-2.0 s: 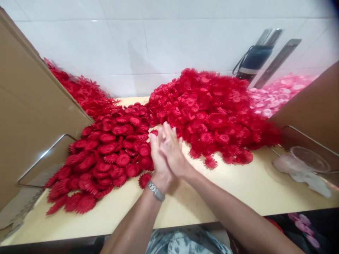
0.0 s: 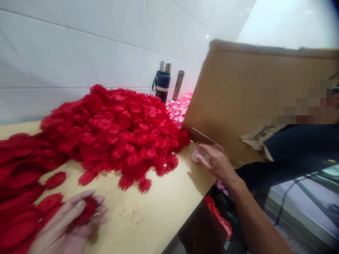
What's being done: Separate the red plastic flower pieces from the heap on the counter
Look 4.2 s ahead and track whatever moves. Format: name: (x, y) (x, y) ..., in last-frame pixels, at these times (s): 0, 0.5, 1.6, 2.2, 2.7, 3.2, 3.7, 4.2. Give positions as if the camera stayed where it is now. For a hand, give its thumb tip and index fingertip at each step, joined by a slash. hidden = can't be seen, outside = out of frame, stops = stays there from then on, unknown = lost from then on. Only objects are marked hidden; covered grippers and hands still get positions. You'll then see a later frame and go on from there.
stack of red plastic flower pieces: (86, 210) (98, 215) (94, 216) (79, 235) (84, 212) (92, 207) (86, 212) (77, 213)
red plastic flower piece: hidden hidden (131, 197) (107, 198) hidden hidden hidden hidden
left hand: (92, 201)/(93, 193) (83, 199)/(108, 188) (99, 205)/(101, 201) (88, 203)/(91, 219) (77, 200)/(92, 204) (98, 205)/(103, 192) (98, 204)/(103, 193) (86, 210)/(89, 203)
right hand: (201, 154)/(200, 148) (105, 236)/(89, 221) (121, 198)/(113, 197) (80, 220)/(83, 210) (88, 209)/(82, 213) (94, 194)/(85, 198) (93, 201)/(91, 207) (129, 149)/(123, 148)

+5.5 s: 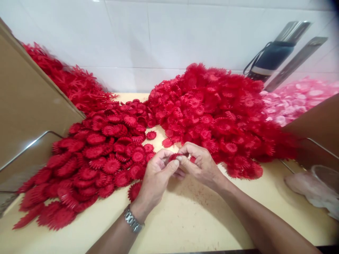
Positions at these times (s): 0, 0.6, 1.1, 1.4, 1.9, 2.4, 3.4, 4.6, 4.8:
stack of red plastic flower pieces: (174, 159) (168, 162) (170, 173) (180, 161) (179, 164) (171, 162) (180, 160) (170, 173) (177, 164)
left hand: (180, 160)/(178, 159) (168, 154)/(165, 166) (170, 155)/(171, 170) (181, 160)/(178, 170) (182, 162)/(179, 166) (175, 158)/(170, 166) (179, 161)/(177, 170) (172, 155)/(170, 171) (177, 159)/(174, 171)
right hand: (178, 157)/(181, 163) (180, 155)/(178, 162) (172, 167)/(177, 169) (185, 153)/(186, 160) (215, 128)/(213, 133) (198, 138)/(194, 140) (194, 144)/(193, 151) (171, 169)/(176, 168) (177, 163)/(181, 167)

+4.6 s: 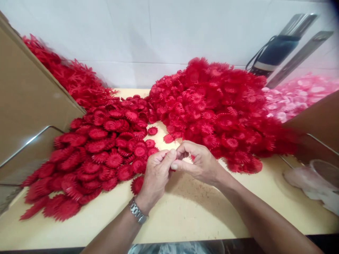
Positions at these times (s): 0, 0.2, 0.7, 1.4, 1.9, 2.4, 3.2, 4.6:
stack of red plastic flower pieces: (173, 167) (179, 158) (178, 155) (175, 156) (176, 157) (169, 170) (174, 170) (159, 174)
left hand: (174, 149)/(173, 165) (179, 153)/(176, 165) (182, 155)/(178, 165) (176, 157)/(178, 157) (178, 154)/(177, 157) (173, 162)/(168, 174) (172, 175)/(169, 186) (168, 167)/(161, 184)
right hand: (173, 163)/(178, 162) (179, 157)/(183, 161) (184, 151)/(185, 157) (226, 119)/(223, 122) (182, 154)/(181, 154) (174, 169)/(179, 165) (195, 147)/(195, 156) (166, 181)/(172, 181)

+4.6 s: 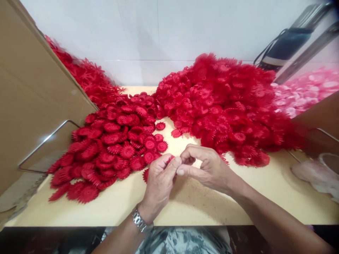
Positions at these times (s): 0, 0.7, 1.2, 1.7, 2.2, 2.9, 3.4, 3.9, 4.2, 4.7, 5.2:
stack of red plastic flower pieces: (171, 162) (181, 166) (180, 170) (149, 162) (172, 161) (194, 162) (184, 166) (180, 170) (178, 170) (180, 172) (183, 164)
left hand: (179, 156)/(173, 172) (179, 168)/(177, 173) (177, 169)/(171, 177) (158, 162)/(152, 168) (174, 162)/(169, 168) (190, 163)/(191, 167) (184, 165)/(184, 160) (180, 164)/(178, 169) (178, 161)/(173, 176) (177, 164)/(179, 178) (179, 166)/(181, 179)
right hand: (178, 168)/(183, 169) (182, 166)/(187, 172) (182, 170)/(189, 176) (199, 149)/(203, 156) (220, 134)/(220, 140) (191, 164)/(194, 162) (188, 164)/(185, 163) (191, 156)/(184, 158) (192, 157)/(188, 162) (182, 170)/(184, 171) (193, 155)/(192, 159)

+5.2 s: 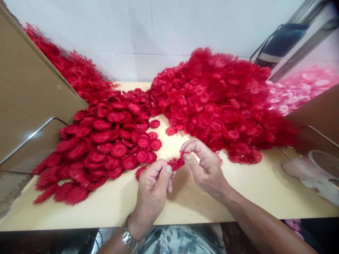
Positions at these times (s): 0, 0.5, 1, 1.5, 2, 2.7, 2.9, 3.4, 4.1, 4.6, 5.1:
stack of red plastic flower pieces: (175, 164) (177, 165) (178, 162) (169, 165) (164, 166) (172, 167) (172, 165) (164, 164) (170, 167) (166, 174) (167, 168)
left hand: (171, 166)/(173, 178) (170, 163)/(173, 172) (175, 164)/(180, 160) (169, 162)/(168, 170) (166, 163)/(160, 181) (164, 166)/(168, 182) (162, 165)/(166, 181) (157, 162)/(160, 178) (170, 165)/(169, 173) (165, 166)/(163, 183) (166, 173)/(168, 177)
right hand: (185, 154)/(184, 158) (235, 119)/(232, 118) (182, 161)/(181, 167) (180, 160)/(178, 166) (168, 174)/(174, 174) (179, 161)/(179, 167) (181, 158)/(182, 162) (243, 120)/(237, 115) (175, 165)/(174, 169) (168, 173)/(172, 175) (169, 173)/(171, 170)

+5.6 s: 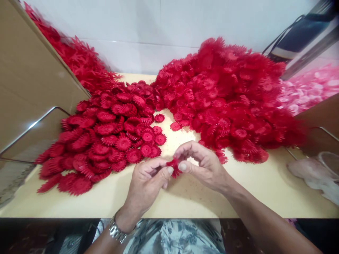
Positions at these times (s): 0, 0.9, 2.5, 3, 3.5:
stack of red plastic flower pieces: (174, 167) (178, 160) (174, 164) (160, 153) (184, 156)
left hand: (174, 168)/(175, 174) (180, 165)/(178, 169) (162, 161)/(165, 168) (158, 154)/(156, 151) (187, 159)/(187, 152)
right hand: (177, 165)/(175, 159) (182, 156)/(187, 168) (187, 163)/(190, 171) (274, 105)/(266, 102) (189, 156)/(187, 158)

